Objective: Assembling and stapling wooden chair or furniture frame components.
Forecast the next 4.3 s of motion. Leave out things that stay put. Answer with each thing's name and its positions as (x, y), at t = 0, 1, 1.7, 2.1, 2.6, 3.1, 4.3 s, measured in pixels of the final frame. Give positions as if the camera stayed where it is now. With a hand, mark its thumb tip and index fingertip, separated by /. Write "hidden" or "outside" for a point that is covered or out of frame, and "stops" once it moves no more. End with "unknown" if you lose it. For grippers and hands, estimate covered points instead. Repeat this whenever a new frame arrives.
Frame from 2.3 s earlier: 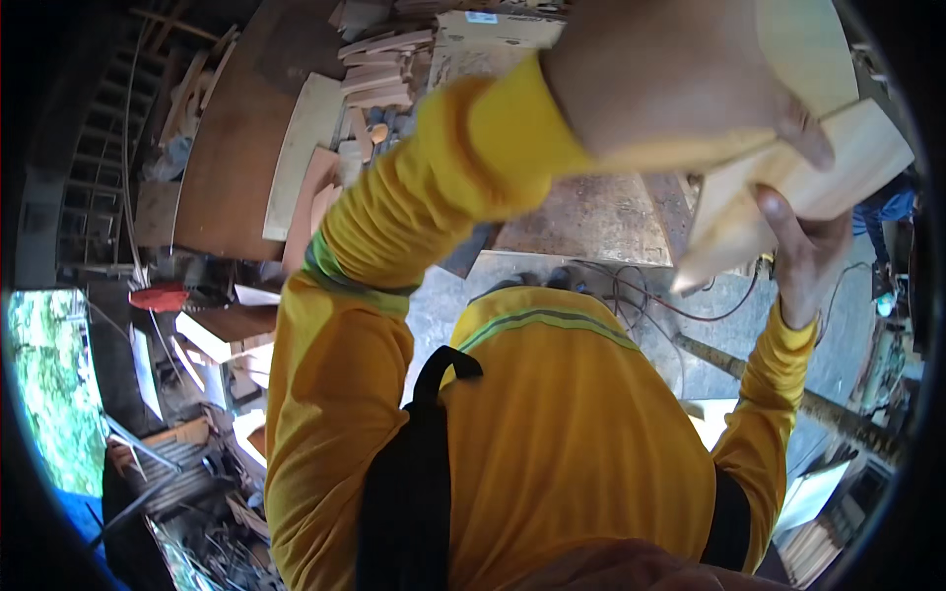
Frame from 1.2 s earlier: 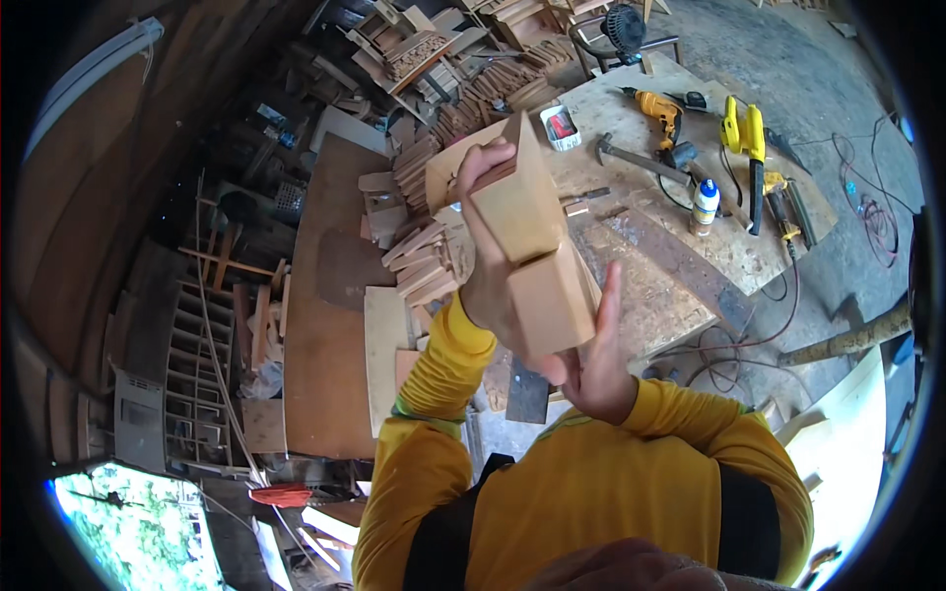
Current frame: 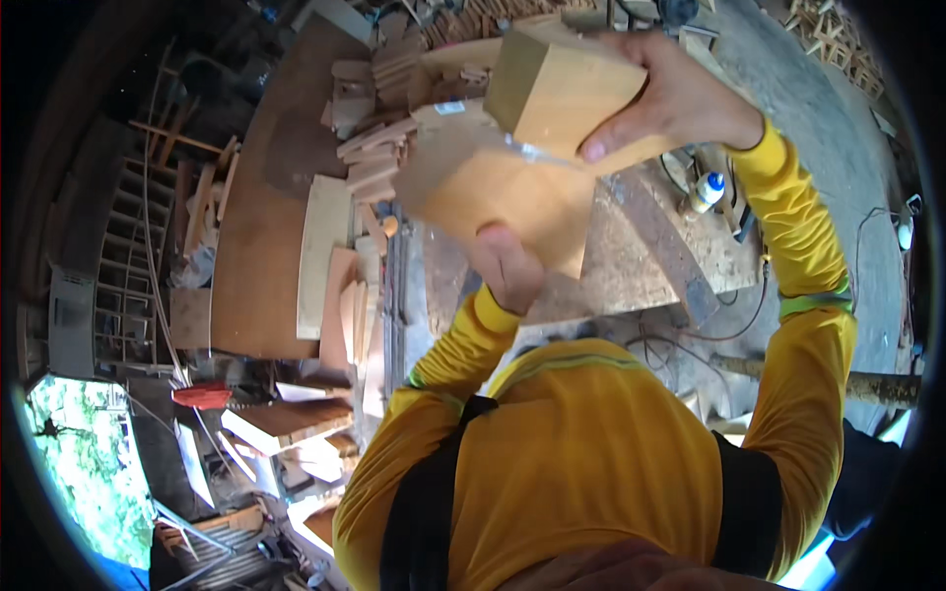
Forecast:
tapered wooden plank: (495, 192) (547, 254) (541, 231) (543, 226) (547, 223) (549, 212) (554, 205)
tapered wooden plank: (569, 96) (622, 237) (604, 212) (601, 210) (604, 213) (599, 203) (593, 198)
left hand: (502, 222)/(446, 163) (556, 200)/(547, 192) (550, 275)/(541, 236) (551, 269)/(542, 230) (561, 253)/(546, 219) (573, 229)/(543, 189) (573, 222)/(550, 183)
right hand: (585, 159)/(561, 80) (588, 203)/(599, 181) (615, 257)/(611, 228) (610, 253)/(607, 227) (612, 254)/(615, 224) (605, 241)/(604, 207) (585, 214)/(587, 197)

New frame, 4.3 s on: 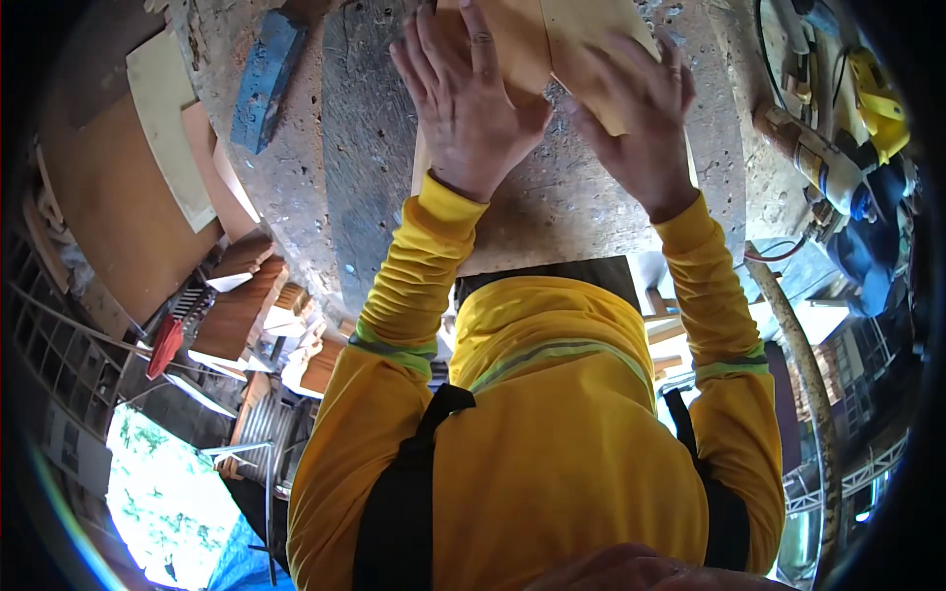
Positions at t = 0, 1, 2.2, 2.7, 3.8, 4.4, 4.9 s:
tapered wooden plank: (495, 59) (493, 55) (467, 91) (479, 102) (487, 111) (490, 95) (487, 93)
tapered wooden plank: (609, 62) (609, 44) (611, 84) (615, 84) (616, 98) (620, 84) (616, 84)
left hand: (541, 88)/(483, 9) (544, 78)/outside (497, 162)/(447, 104) (519, 133)/(457, 65) (507, 121)/(447, 78) (509, 127)/(457, 66) (506, 137)/(462, 65)
right hand: (579, 95)/(593, 57) (554, 63)/(564, 84) (622, 182)/(646, 118) (613, 139)/(650, 82) (612, 137)/(657, 80) (605, 131)/(641, 76) (609, 135)/(642, 78)

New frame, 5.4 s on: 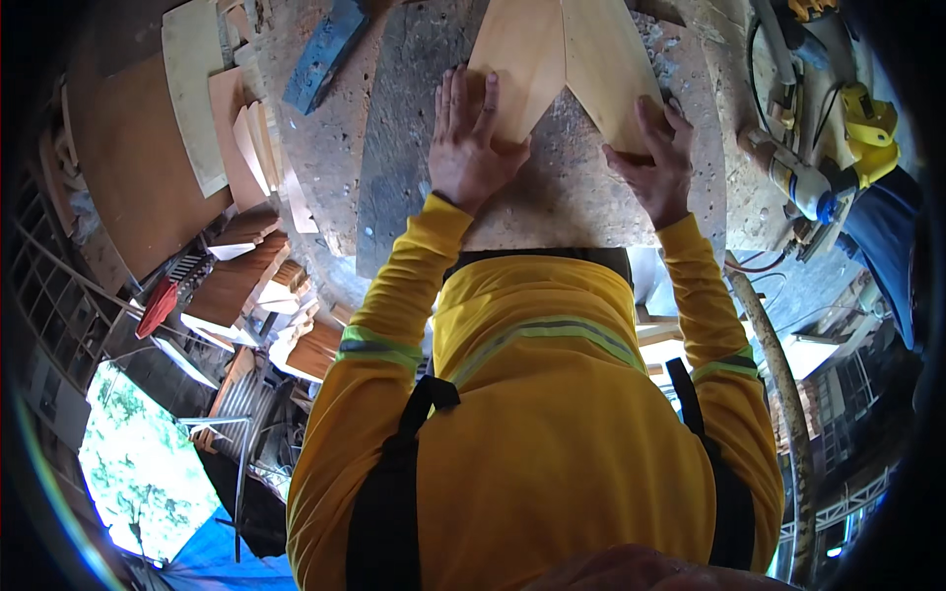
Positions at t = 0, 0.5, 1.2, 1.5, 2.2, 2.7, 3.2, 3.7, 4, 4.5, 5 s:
tapered wooden plank: (513, 81) (512, 84) (516, 83) (520, 73) (518, 75) (524, 61) (529, 53) (508, 49) (481, 68) (503, 91) (478, 120)
tapered wooden plank: (618, 86) (615, 81) (611, 118) (607, 126) (608, 79) (597, 67) (609, 53) (673, 98) (742, 236) stops
left hand: (522, 138)/(497, 73) (519, 144)/(499, 80) (521, 133)/(498, 71) (522, 134)/(500, 70) (539, 137)/(487, 62) (552, 97)/(482, 31) (548, 95)/(481, 33) (535, 109)/(458, 39) (482, 96)/(410, 37) (523, 159)/(472, 100) (604, 176)/(581, 114)
right hand: (611, 149)/(641, 102) (612, 151)/(617, 124) (558, 58)/(588, 71) outside/(580, 12) (583, 76)/(613, 52) (574, 80)/(595, 30) (575, 78)/(574, 37) (554, 66)/(564, 27) unknown

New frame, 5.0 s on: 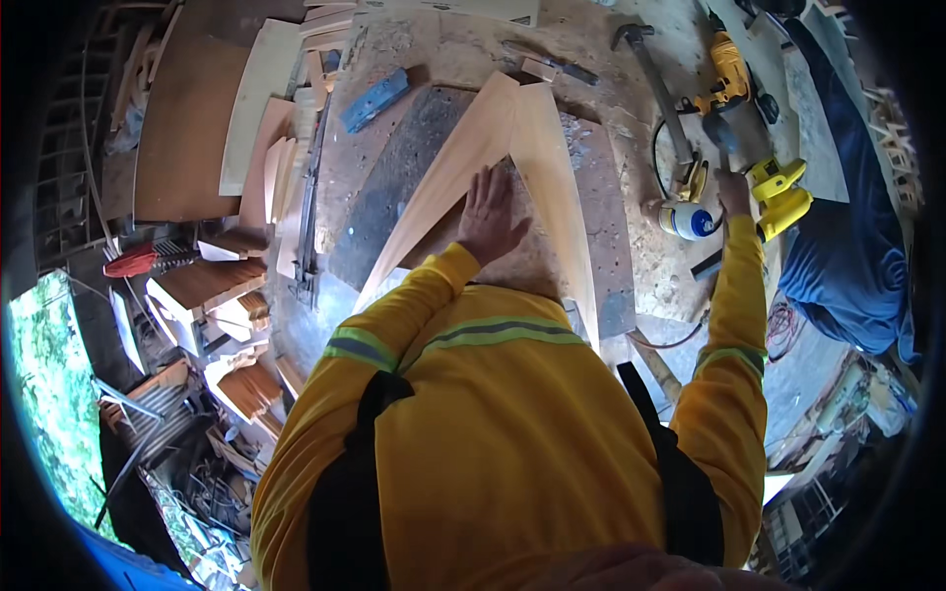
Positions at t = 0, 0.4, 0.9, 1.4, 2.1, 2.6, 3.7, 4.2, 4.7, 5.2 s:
tapered wooden plank: (451, 170) (447, 181) (442, 188) (442, 192) (440, 194) (439, 195) (434, 204) (434, 204) (436, 195) (474, 164)
tapered wooden plank: (554, 185) (539, 196) (523, 187) (528, 193) (538, 195) (545, 197) (553, 197) (559, 218) (555, 190) (550, 160)
black rubber mallet with wooden handle: (720, 133) (718, 92) (563, 94) (527, 137) (543, 102) (523, 99) (551, 104) (525, 145) (601, 78) hidden
left hand: (530, 229)/(519, 180) (539, 175)/(464, 135) stops
right hand: (712, 165)/(717, 177) (725, 181)/(699, 174) (570, 156)/(575, 159) (547, 169)/(562, 173) (566, 141)/(578, 147) (557, 140)/(573, 140) (562, 156)/(573, 158) (549, 176)/(568, 177) (618, 116)/(635, 120) (517, 157)/(529, 139)

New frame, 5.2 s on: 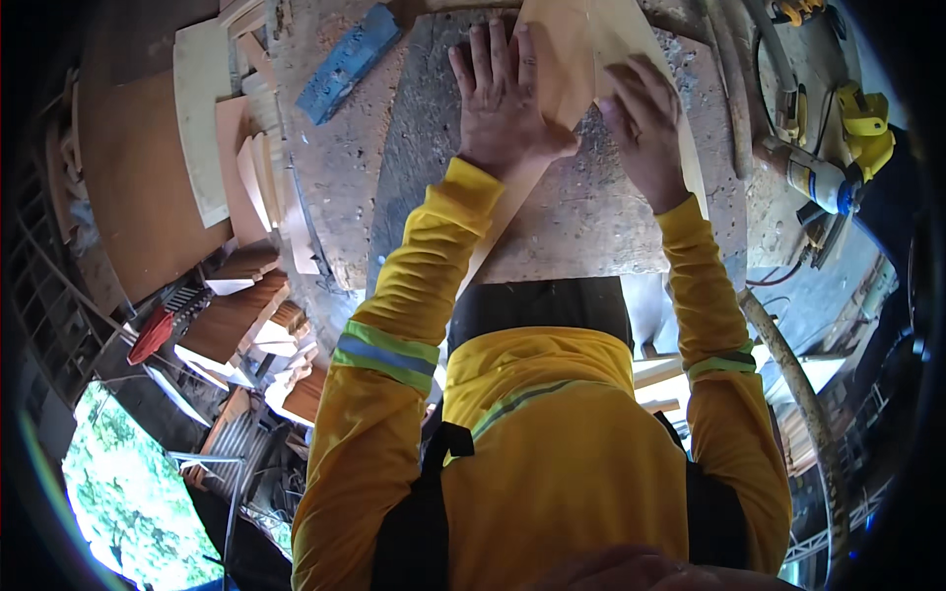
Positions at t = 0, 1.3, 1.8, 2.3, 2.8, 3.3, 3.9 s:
tapered wooden plank: (535, 118) (549, 84) (529, 135) (526, 149) (539, 97) (513, 121) (532, 101)
tapered wooden plank: (643, 96) (644, 94) (648, 106) (649, 118) (640, 79) (653, 117) (646, 120)
black rubber mallet with wooden handle: hidden (749, 114) (749, 114) (749, 114) (749, 114) (749, 114) (728, 3)
left hand: (570, 128)/(522, 32) (592, 115)/(522, 25) (588, 46)/outside (582, 88)/outside (574, 125)/(503, 49) (615, 178)/(593, 109) (551, 162)/(492, 85)
right hand: (601, 100)/(613, 70) (643, 72)/(676, 34) (632, 116)/(678, 81) (622, 113)/(666, 76) (589, 92)/(673, 49) (635, 66)/(705, 28) (725, 82)/(714, 88)

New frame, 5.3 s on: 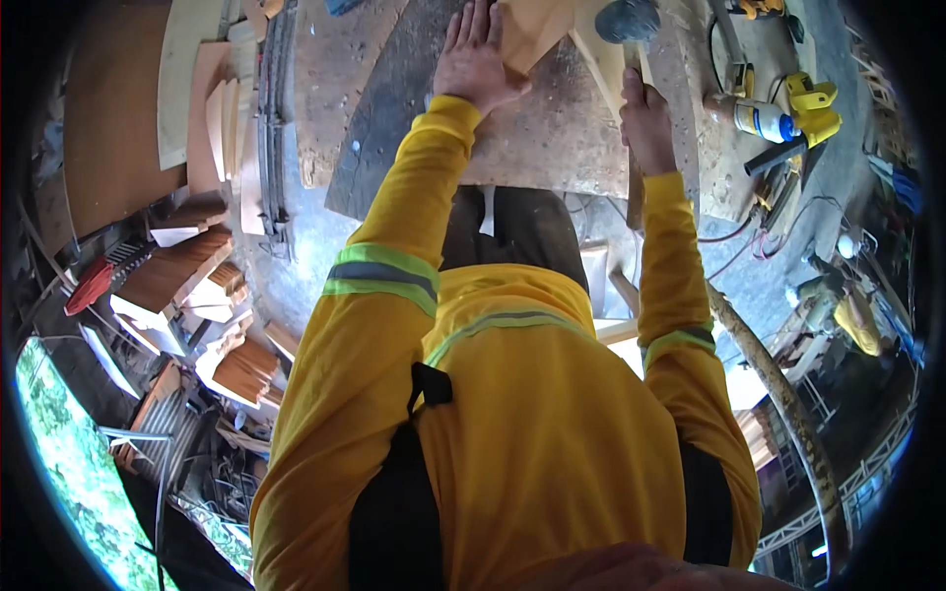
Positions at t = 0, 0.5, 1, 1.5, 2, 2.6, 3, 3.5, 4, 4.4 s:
tapered wooden plank: (517, 41) (507, 21) (522, 31) (531, 30) (528, 17) (539, 19) (502, 95) (465, 56) (533, 44) (533, 49)
tapered wooden plank: (609, 74) (609, 74) (597, 42) (591, 46) (600, 63) (607, 72) (622, 96) (617, 87) (615, 94) (619, 99)
black rubber mallet with wooden handle: (628, 21) outside (684, 89) (684, 89) (684, 89) (684, 89) (684, 89) (684, 89) hidden hidden
left hand: (529, 79)/(498, 8) (569, 24)/outside (559, 1)/outside outside (568, 55)/outside (574, 40)/outside (575, 39)/outside (562, 34)/outside (538, 57)/outside (540, 57)/outside
right hand: (625, 80)/(622, 102) (669, 42)/(690, 39) (574, 56)/(575, 19) (574, 62)/(566, 20) (597, 91)/(632, 61) (597, 92)/(623, 64) (601, 97)/(632, 61) (602, 94)/(631, 56) (606, 107)/(629, 60) (607, 112)/(626, 62)

